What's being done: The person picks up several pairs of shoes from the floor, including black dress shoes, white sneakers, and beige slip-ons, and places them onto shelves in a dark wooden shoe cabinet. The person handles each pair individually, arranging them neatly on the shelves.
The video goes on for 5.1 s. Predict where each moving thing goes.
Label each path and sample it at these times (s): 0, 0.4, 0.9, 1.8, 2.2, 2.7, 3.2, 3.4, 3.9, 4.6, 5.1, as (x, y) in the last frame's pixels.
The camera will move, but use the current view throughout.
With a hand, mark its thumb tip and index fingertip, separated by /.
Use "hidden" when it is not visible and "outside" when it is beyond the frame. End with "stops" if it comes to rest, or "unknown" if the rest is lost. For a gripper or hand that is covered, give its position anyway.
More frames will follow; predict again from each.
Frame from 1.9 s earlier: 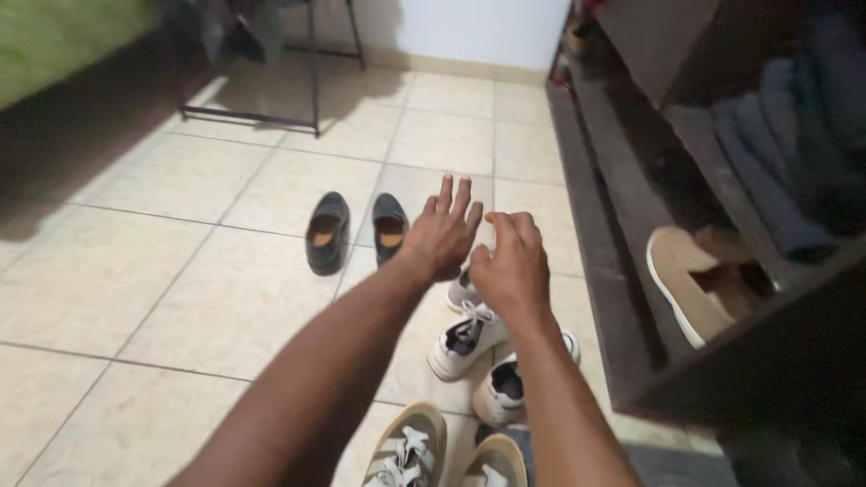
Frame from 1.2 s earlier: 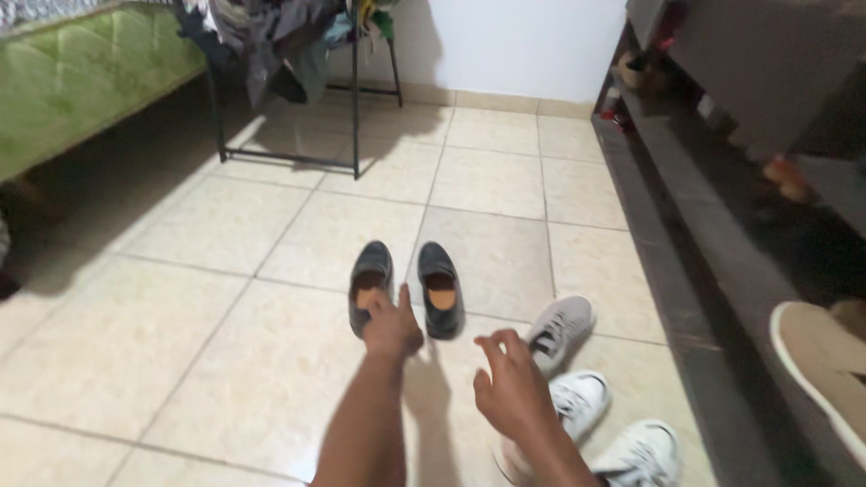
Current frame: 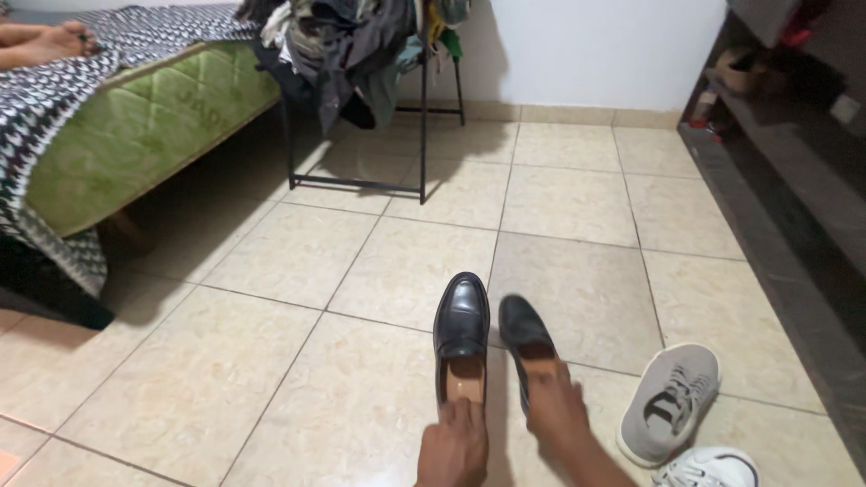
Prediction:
black leather loafer: (461, 344) (506, 343) (705, 368) hidden hidden hidden hidden hidden hidden hidden hidden
black leather loafer: (529, 348) (579, 384) (858, 472) hidden hidden hidden hidden hidden hidden hidden hidden
left hand: (472, 442)/(472, 418) (506, 437)/(507, 420) outside/(680, 481) unknown
right hand: (540, 406)/(536, 383) (585, 474)/(594, 434) outside unknown

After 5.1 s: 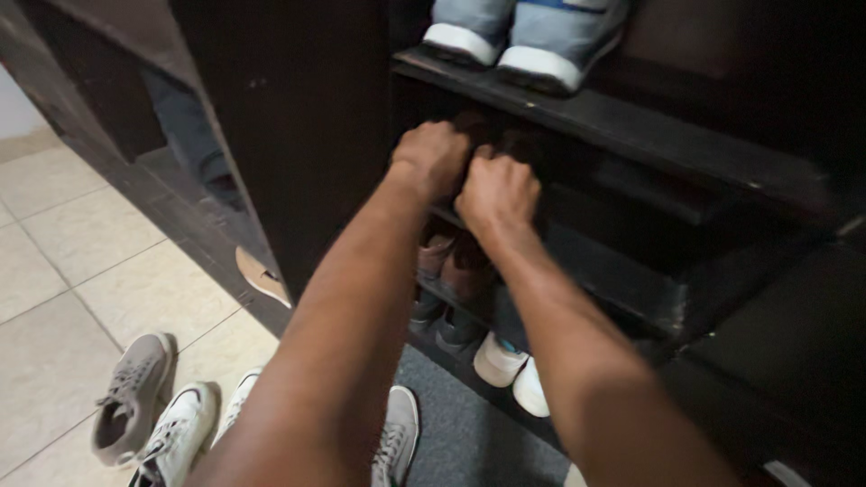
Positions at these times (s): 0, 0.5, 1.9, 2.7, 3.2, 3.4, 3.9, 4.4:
black leather loafer: (467, 131) (428, 136) stops
left hand: (453, 162)/(454, 160) (455, 211)/(424, 149) outside outside outside outside outside outside
right hand: (473, 187)/(485, 165) (461, 192)/(490, 155) outside outside outside outside outside (121, 470)/(131, 470)

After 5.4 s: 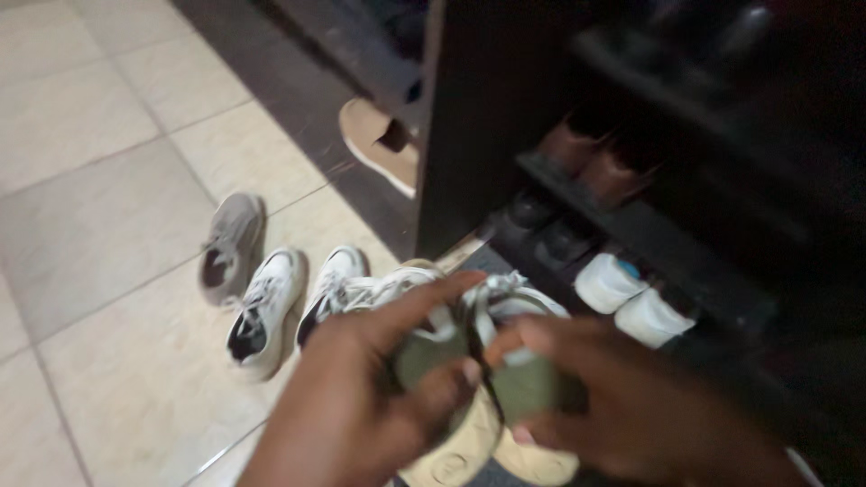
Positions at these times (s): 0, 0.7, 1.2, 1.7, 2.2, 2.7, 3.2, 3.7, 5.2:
green sneaker with white stripes: (430, 372) (735, 261) (715, 223) (720, 217) (712, 209) (700, 223) (699, 222) (721, 230) (645, 285)
green sneaker with white stripes: (528, 372) (803, 312) (823, 266) (856, 258) outside (854, 253) (850, 255) (845, 263) (772, 308)
left hand: (460, 381)/(476, 292) (710, 335)/(768, 345) (708, 266)/(726, 270) (717, 256)/(726, 256) (713, 252)/(747, 231) (722, 249)/(738, 233) (751, 251)/(756, 227) (695, 285)/(733, 202) (652, 338)/(667, 274)
right hand: (521, 437)/(499, 366) (716, 383)/(705, 361) (733, 298)/(737, 295) (754, 281)/(755, 271) (768, 276)/(758, 260) (768, 287)/(765, 285) (761, 280)/(770, 259) (763, 281)/(772, 249) (702, 347)/(703, 303)

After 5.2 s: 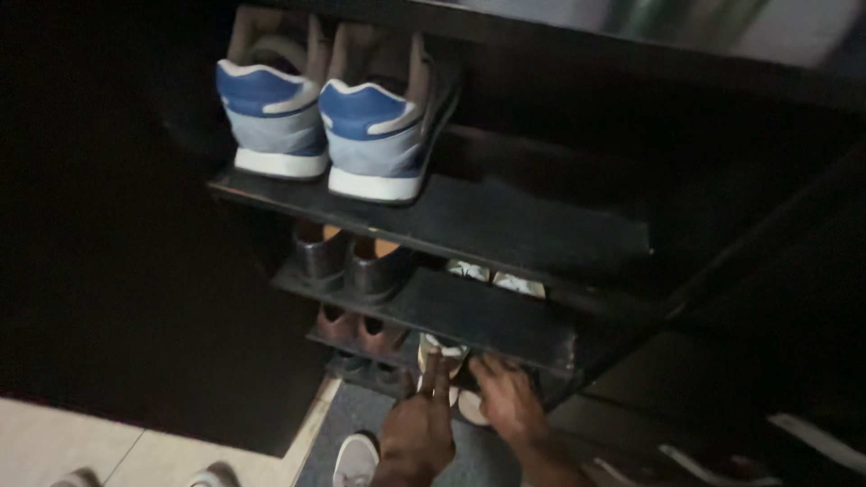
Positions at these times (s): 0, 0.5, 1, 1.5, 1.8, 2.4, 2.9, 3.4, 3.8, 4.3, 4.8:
green sneaker with white stripes: (444, 349) (434, 350) (449, 318) stops
green sneaker with white stripes: (498, 363) (489, 363) (500, 342) stops
grey canvas sneaker: (74, 480) (74, 480) (74, 480) (74, 480) (74, 480) (74, 480) (74, 480) (74, 480) (74, 480) outside outside
left hand: (435, 426)/(431, 358) (447, 414)/(444, 346) outside/(385, 413) outside outside outside outside outside outside outside outside
right hand: (489, 395)/(475, 359) (480, 383)/(471, 357) (469, 486)/(488, 426) outside/(337, 447) outside outside outside outside/(70, 486) outside/(83, 486) outside outside/(129, 486)

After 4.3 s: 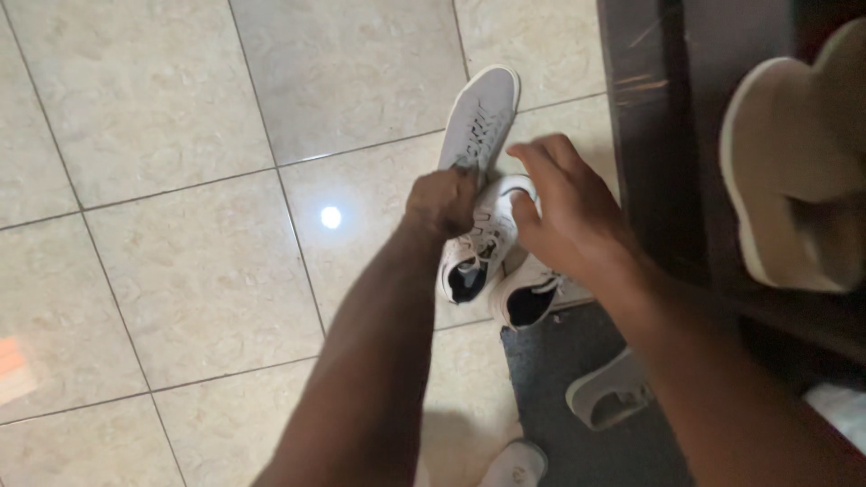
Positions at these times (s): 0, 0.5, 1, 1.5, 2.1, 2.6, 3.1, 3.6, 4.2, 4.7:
grey canvas sneaker: (478, 135) (465, 125) (408, 110) outside outside outside outside hidden hidden hidden
grey canvas sneaker: (616, 390) (616, 390) (616, 390) (616, 390) (616, 390) (592, 410) outside hidden hidden hidden
left hand: (466, 195)/(471, 182) (454, 202)/(460, 186) outside/(375, 6) unknown
right hand: (517, 196)/(512, 150) (518, 219)/(520, 183) (569, 264)/(589, 199) outside outside (523, 475)/(547, 460) outside unknown

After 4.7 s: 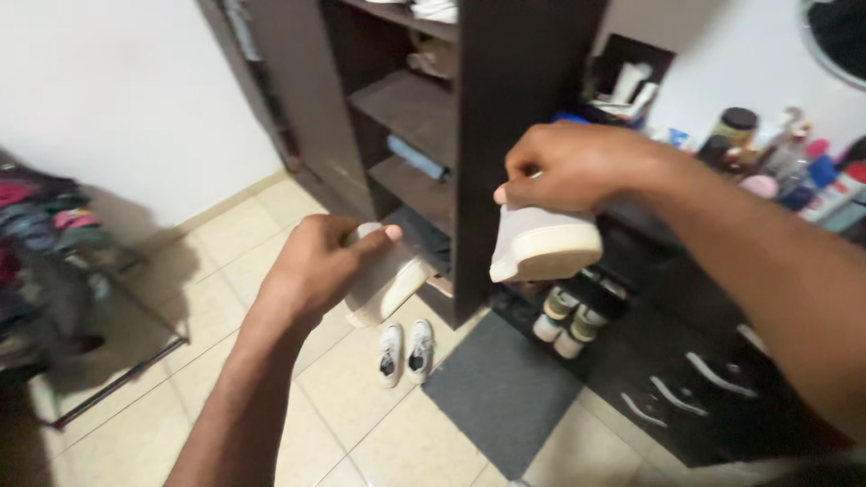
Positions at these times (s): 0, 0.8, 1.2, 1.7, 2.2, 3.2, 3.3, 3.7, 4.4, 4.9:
grey canvas sneaker: (386, 277) (154, 431) (165, 437) (171, 451) (224, 371) (264, 284) (221, 272) (46, 248) (3, 135) (28, 95)
grey canvas sneaker: (544, 241) (396, 282) (384, 274) (366, 297) (386, 296) (365, 268) (340, 264) (236, 273) (154, 162) (153, 120)
left hand: (395, 230)/(373, 261) (12, 397)/(63, 384) (8, 414)/(46, 405) (151, 405)/(162, 422) (294, 347)/(277, 385) (337, 326)/(316, 346) (299, 315)/(274, 335) (98, 293)/(82, 291) outside (5, 113)/outside
right hand: (499, 201)/(528, 205) (308, 232)/(340, 252) (276, 237)/(309, 259) (278, 283)/(314, 291) (346, 280)/(363, 281) (332, 335)/(329, 310) (294, 325)/(288, 304) (146, 307)/(136, 281) (50, 202)/(54, 167) (81, 141)/(73, 124)

